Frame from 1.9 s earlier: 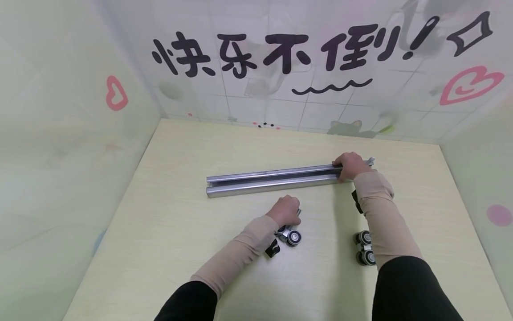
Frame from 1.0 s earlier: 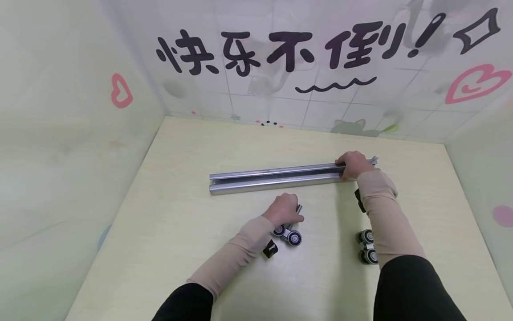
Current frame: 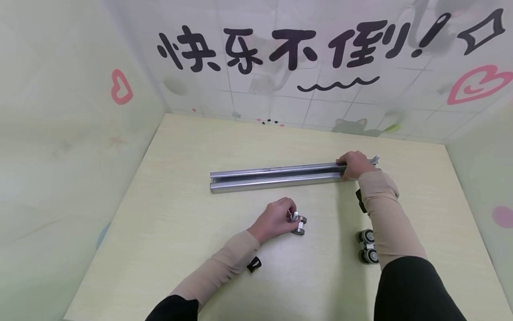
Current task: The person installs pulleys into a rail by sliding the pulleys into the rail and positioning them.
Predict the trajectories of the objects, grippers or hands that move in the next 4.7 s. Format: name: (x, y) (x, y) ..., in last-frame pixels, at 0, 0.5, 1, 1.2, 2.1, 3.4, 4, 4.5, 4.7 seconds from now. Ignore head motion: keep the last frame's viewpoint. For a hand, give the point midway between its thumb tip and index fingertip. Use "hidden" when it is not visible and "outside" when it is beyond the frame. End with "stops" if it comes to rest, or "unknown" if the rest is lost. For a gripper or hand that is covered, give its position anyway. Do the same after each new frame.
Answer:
four-wheel metal pulley with bolt: (296, 224) (294, 222) (294, 223) (294, 223) (282, 218) (233, 204) (216, 203) (203, 203) (199, 201)
left hand: (289, 217) (290, 220) (290, 220) (290, 219) (276, 213) (226, 200) (208, 199) (195, 200) (191, 198)

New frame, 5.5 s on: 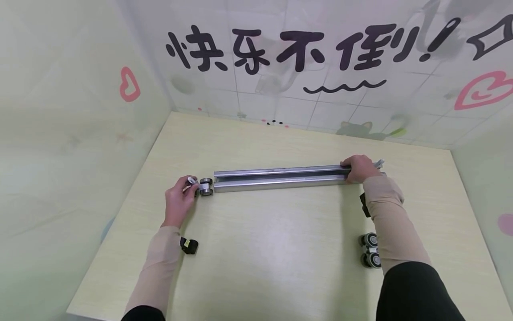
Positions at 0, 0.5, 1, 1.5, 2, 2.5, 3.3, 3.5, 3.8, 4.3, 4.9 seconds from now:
four-wheel metal pulley with bolt: (199, 185) (202, 182) (205, 181) (207, 181) (209, 181) (209, 180) (220, 176) (222, 176) (227, 176) stops
left hand: (190, 182) (194, 178) (197, 177) (201, 176) (203, 172) (202, 172) (213, 170) (217, 170) (221, 170) (226, 170) (219, 180)

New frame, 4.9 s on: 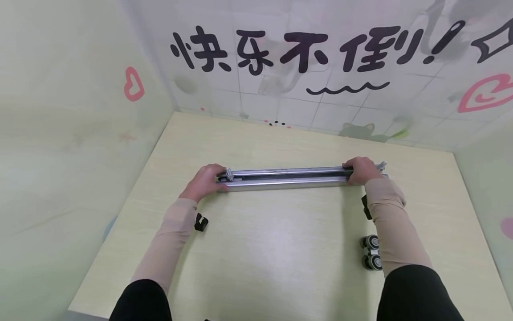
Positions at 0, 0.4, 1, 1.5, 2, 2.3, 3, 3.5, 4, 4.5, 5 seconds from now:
four-wheel metal pulley with bolt: (231, 177) (231, 177) (231, 177) (231, 177) (231, 177) (231, 177) (229, 176) (229, 177) (232, 176) (238, 177) (246, 177)
right hand: (339, 174) (339, 175) (327, 174) (280, 168) (246, 171) (231, 175) (222, 176) (220, 177) (223, 177) (230, 176) (237, 176)

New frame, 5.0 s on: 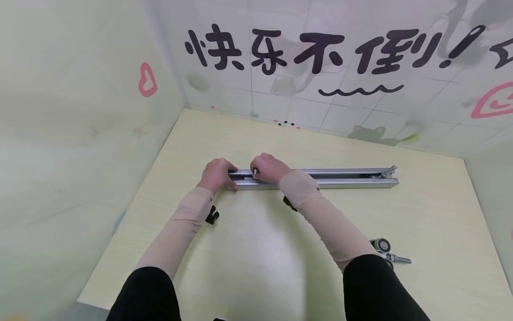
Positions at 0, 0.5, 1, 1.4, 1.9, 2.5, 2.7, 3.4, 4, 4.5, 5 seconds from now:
four-wheel metal pulley with bolt: (255, 176) (265, 175) (276, 175) (284, 175) (300, 175) (311, 176) (313, 175) (316, 175) stops
right hand: (247, 175) (256, 175) (268, 175) (276, 175) (293, 175) (305, 175) (307, 174) (311, 174) (330, 172) (344, 176) (344, 176)

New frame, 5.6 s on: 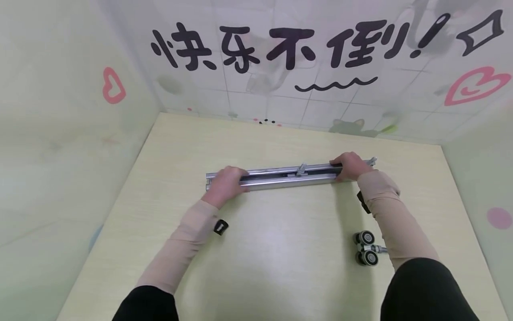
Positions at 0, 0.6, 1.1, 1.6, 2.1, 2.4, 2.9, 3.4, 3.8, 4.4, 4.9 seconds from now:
four-wheel metal pulley with bolt: (367, 248) (367, 248) (369, 250) (369, 249) (353, 249) (335, 247) (312, 243) (297, 239) stops
left hand: (243, 184) (338, 227) (364, 238) (360, 241) (343, 242) (325, 239) (301, 235) (286, 232) (286, 232) (302, 222) (301, 224)

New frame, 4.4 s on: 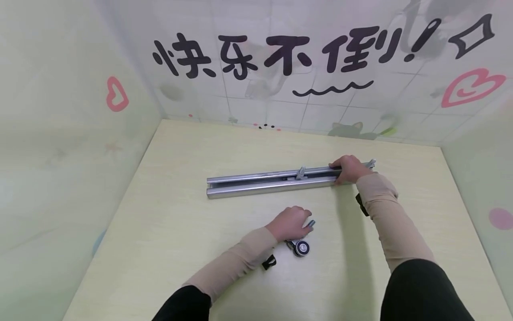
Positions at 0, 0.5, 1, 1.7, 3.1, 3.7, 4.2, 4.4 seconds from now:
four-wheel metal pulley with bolt: (298, 243) (299, 243) (298, 244) (294, 250) (285, 243) (261, 225) stops
left hand: (302, 225) (300, 227) (302, 224) (297, 232) (277, 238) (254, 221) stops

